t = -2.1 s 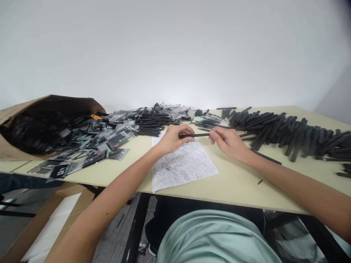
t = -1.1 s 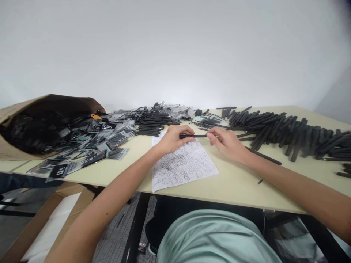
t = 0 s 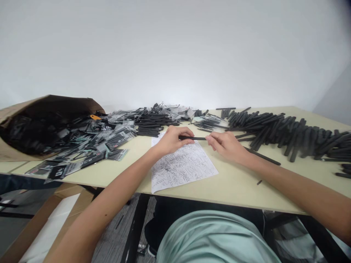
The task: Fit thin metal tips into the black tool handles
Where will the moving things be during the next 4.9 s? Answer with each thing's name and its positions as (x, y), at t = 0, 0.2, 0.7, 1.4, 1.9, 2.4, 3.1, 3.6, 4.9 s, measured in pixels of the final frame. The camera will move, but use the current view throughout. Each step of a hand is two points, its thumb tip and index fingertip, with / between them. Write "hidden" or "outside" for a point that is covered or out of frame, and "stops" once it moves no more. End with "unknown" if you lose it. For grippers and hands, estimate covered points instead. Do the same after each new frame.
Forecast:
black pen-shaped tool handle: (198, 138) (198, 139) (199, 140) (268, 108) hidden hidden hidden hidden hidden
black pen-shaped tool handle: hidden hidden hidden hidden (156, 134) (157, 134) (161, 135) (172, 137) (203, 140)
left hand: (195, 143)/(194, 138) (195, 143)/(194, 139) (193, 143)/(192, 137) (151, 135)/(156, 130) (151, 137)/(155, 133) (153, 137)/(159, 136) (160, 137)/(162, 137) (173, 138)/(175, 138) (200, 132)/(198, 130)
right hand: (207, 138)/(212, 148) (206, 138)/(215, 150) (206, 137)/(216, 153) (265, 108)/(265, 105) (260, 122)/(266, 120) (255, 120)/(265, 119) (234, 125)/(240, 122) (219, 139)/(219, 135) (197, 149)/(198, 148)

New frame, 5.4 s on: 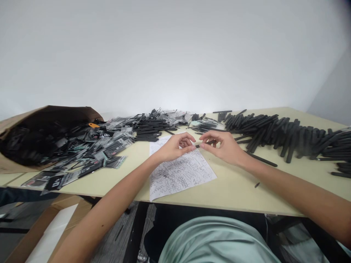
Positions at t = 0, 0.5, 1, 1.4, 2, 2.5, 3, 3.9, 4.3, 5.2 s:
black pen-shaped tool handle: (202, 145) (197, 147) stops
left hand: (198, 149)/(196, 144) (200, 151)/(198, 146) (198, 152)/(196, 148) (198, 152)/(195, 149) (194, 150)/(198, 146) (197, 151)/(196, 152) (197, 147)/(193, 156) (197, 149)/(193, 154) (197, 154)/(197, 150) (197, 151)/(197, 146)
right hand: (200, 147)/(200, 143) (200, 151)/(199, 149) (200, 151)/(201, 151) (200, 150)/(199, 151) (200, 148)/(203, 150) stops

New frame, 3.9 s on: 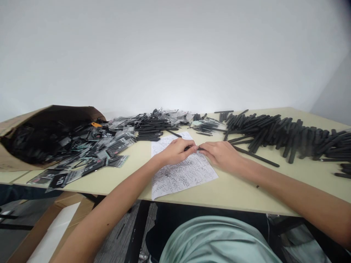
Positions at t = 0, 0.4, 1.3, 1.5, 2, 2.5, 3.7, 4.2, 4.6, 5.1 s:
black pen-shaped tool handle: (198, 148) (197, 149) (197, 147) (197, 148) (196, 149) (195, 150) (195, 149) (196, 149) (189, 147) (188, 149)
left hand: (198, 149)/(195, 154) (198, 153)/(198, 149) (198, 151)/(199, 146) (199, 152)/(199, 149) (198, 149)/(191, 156) (199, 154)/(199, 150) (199, 153)/(197, 152) (196, 148)/(189, 155) (198, 150)/(196, 151) (198, 150)/(194, 154)

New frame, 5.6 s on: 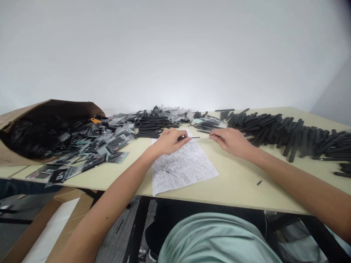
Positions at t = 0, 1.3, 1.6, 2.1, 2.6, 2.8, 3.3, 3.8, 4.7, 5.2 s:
black pen-shaped tool handle: (182, 137) (182, 143) (182, 143) (183, 144) (179, 135) (178, 131) (178, 132) (180, 135) (184, 141) (184, 141)
thin metal-tipped insert: (200, 137) (214, 132) hidden hidden hidden hidden hidden hidden hidden hidden
thin metal-tipped insert: hidden hidden hidden (215, 127) (209, 127) (203, 127) (202, 132) (200, 135) (200, 142) (199, 141)
left hand: (190, 138)/(186, 142) (185, 146)/(183, 149) (185, 147)/(184, 150) (186, 147)/(184, 150) (189, 136)/(188, 137) (189, 132)/(188, 128) (189, 132)/(189, 132) (189, 135)/(189, 137) (194, 144)/(193, 143) (194, 144)/(192, 144)
right hand: (212, 136)/(210, 139) (218, 135)/(220, 136) (221, 136)/(220, 137) (224, 135)/(223, 137) (221, 131)/(218, 130) (220, 133)/(215, 132) (218, 136)/(214, 136) (218, 136)/(214, 137) (212, 141)/(208, 143) (210, 142)/(206, 143)

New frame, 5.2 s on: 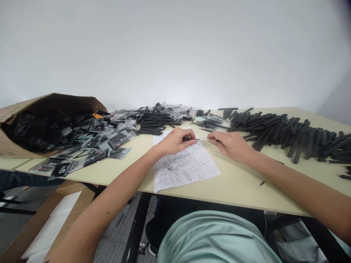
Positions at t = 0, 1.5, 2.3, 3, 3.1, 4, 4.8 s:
black pen-shaped tool handle: (187, 139) (185, 136) (190, 141) (199, 144) (199, 144) (200, 142) (201, 142)
left hand: (197, 142)/(195, 142) (195, 137)/(194, 138) (197, 145)/(199, 138) (203, 149)/(207, 142) (203, 148)/(208, 142) (203, 145)/(204, 145) (202, 145)/(203, 144)
right hand: (213, 140)/(209, 141) (210, 139)/(206, 137) (208, 144)/(205, 140) stops

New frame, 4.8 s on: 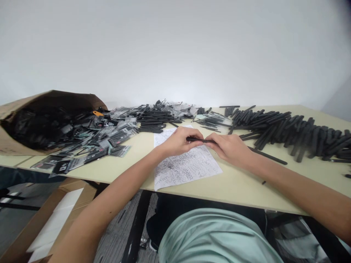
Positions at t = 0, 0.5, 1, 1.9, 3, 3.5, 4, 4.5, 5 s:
right hand: (207, 144)/(207, 142) (208, 141)/(207, 139) (208, 141)/(207, 140) (208, 142)/(208, 140) (208, 141)/(208, 139) (208, 143)/(207, 141) (207, 142)/(208, 152) (206, 145)/(207, 143) (206, 145)/(204, 146)

